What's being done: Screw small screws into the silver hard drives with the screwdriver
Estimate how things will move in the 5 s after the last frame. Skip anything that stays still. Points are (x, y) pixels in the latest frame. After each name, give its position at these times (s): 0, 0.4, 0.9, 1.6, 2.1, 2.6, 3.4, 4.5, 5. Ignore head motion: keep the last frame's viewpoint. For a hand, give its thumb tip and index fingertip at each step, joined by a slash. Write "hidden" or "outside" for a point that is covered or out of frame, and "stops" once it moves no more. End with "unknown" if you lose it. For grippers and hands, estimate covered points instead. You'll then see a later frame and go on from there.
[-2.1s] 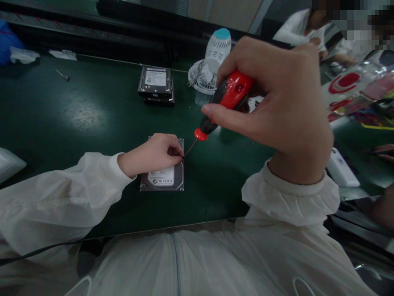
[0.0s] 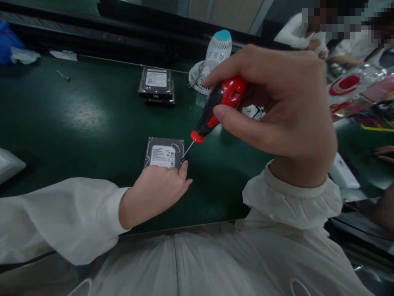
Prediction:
red and black screwdriver: (215, 109) (215, 109) (216, 108) (219, 108) (220, 108) (219, 108) (221, 107) (215, 169) (197, 177)
left hand: (188, 180)/(186, 162) (188, 179)/(185, 162) (188, 178)/(185, 161) (188, 178)/(185, 161) (188, 179)/(186, 161) (189, 179)/(185, 162) (189, 180)/(188, 166) (185, 158)/(181, 161) (196, 132)/(191, 133)
right hand: (217, 114)/(206, 92) (219, 113)/(207, 94) (220, 118)/(210, 95) (224, 107)/(210, 94) (225, 110)/(213, 97) (225, 109)/(211, 94) (220, 114)/(211, 90) (215, 179)/(215, 170) (219, 166)/(218, 162)

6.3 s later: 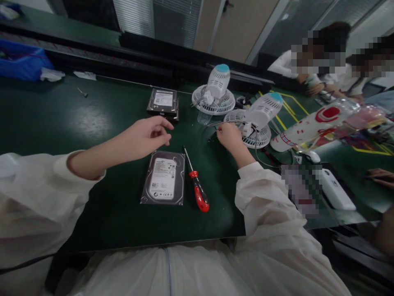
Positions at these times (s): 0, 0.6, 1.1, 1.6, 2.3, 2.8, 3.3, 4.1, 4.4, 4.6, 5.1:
red and black screwdriver: (198, 189) (198, 189) (198, 189) (198, 189) (198, 189) (198, 189) (198, 189) (190, 192) (203, 187) (253, 142) hidden
small screw: hidden (200, 143) (181, 172) (181, 173) (182, 173) (181, 174) (180, 175) hidden hidden hidden hidden
left hand: (171, 137)/(173, 132) (167, 167)/(169, 165) (169, 182)/(172, 181) (169, 183)/(172, 181) (168, 183)/(171, 181) (169, 183)/(172, 181) (170, 188)/(174, 183) (180, 195)/(182, 181) (182, 194)/(183, 179) (184, 200)/(186, 176) (185, 205)/(184, 177)
right hand: (213, 133)/(219, 128) (197, 142)/(198, 143) (181, 173)/(181, 173) (181, 173)/(181, 174) (183, 171)/(184, 174) (183, 172)/(185, 174) (208, 180)/(188, 179) (194, 192)/(188, 191) (201, 187)/(197, 184) (231, 150)/(255, 126) unknown

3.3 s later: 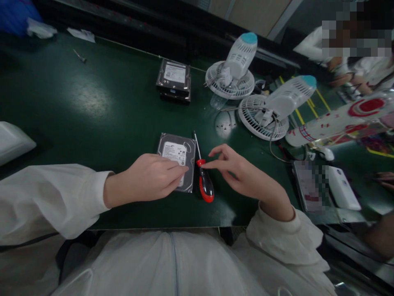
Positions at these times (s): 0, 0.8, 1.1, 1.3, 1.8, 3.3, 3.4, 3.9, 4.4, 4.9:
red and black screwdriver: (204, 179) (199, 181) (214, 177) (293, 131) hidden (239, 107) (240, 106) (240, 105) (240, 98) (240, 96)
left hand: (181, 175)/(184, 170) (190, 183)/(192, 169) (192, 183)/(194, 166) (194, 188)/(196, 164) (193, 193)/(194, 165) (195, 193)/(196, 163) stops
right hand: (221, 170)/(200, 167) (206, 181)/(199, 180) (215, 177)/(212, 173) (265, 139)/(316, 108) unknown

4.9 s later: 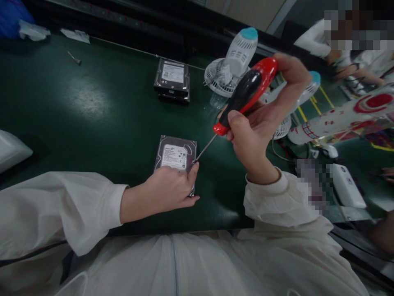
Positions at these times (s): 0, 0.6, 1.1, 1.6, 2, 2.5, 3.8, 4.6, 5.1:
right hand: (230, 119)/(275, 63) (231, 120)/(273, 61) (231, 120)/(275, 64) (231, 121)/(269, 65) (228, 120)/(272, 65) (223, 117)/(267, 64) (231, 121)/(280, 60) (229, 119)/(277, 62) (227, 121)/(281, 64)

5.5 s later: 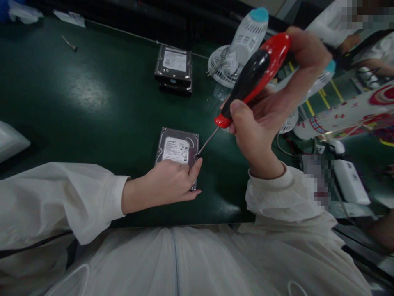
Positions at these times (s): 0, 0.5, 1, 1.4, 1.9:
red and black screwdriver: (250, 81) (249, 80) (265, 73) (261, 76) (254, 81)
right hand: (233, 109)/(287, 44) (234, 113)/(296, 39) (220, 103)/(260, 34) (240, 108)/(333, 28) (232, 113)/(300, 27)

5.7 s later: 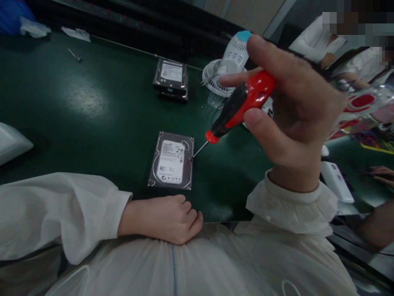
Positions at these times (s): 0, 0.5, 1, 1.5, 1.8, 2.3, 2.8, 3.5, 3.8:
red and black screwdriver: hidden hidden hidden (240, 112) (240, 113) (242, 114) (239, 112) (244, 112) (251, 118)
left hand: (194, 220)/(200, 214) (194, 219)/(199, 214) (194, 219)/(199, 214) (194, 219)/(199, 214) (194, 219)/(198, 214) (194, 219)/(198, 214) (189, 198)/(198, 190) (191, 208)/(194, 206) (188, 233)/(185, 226)

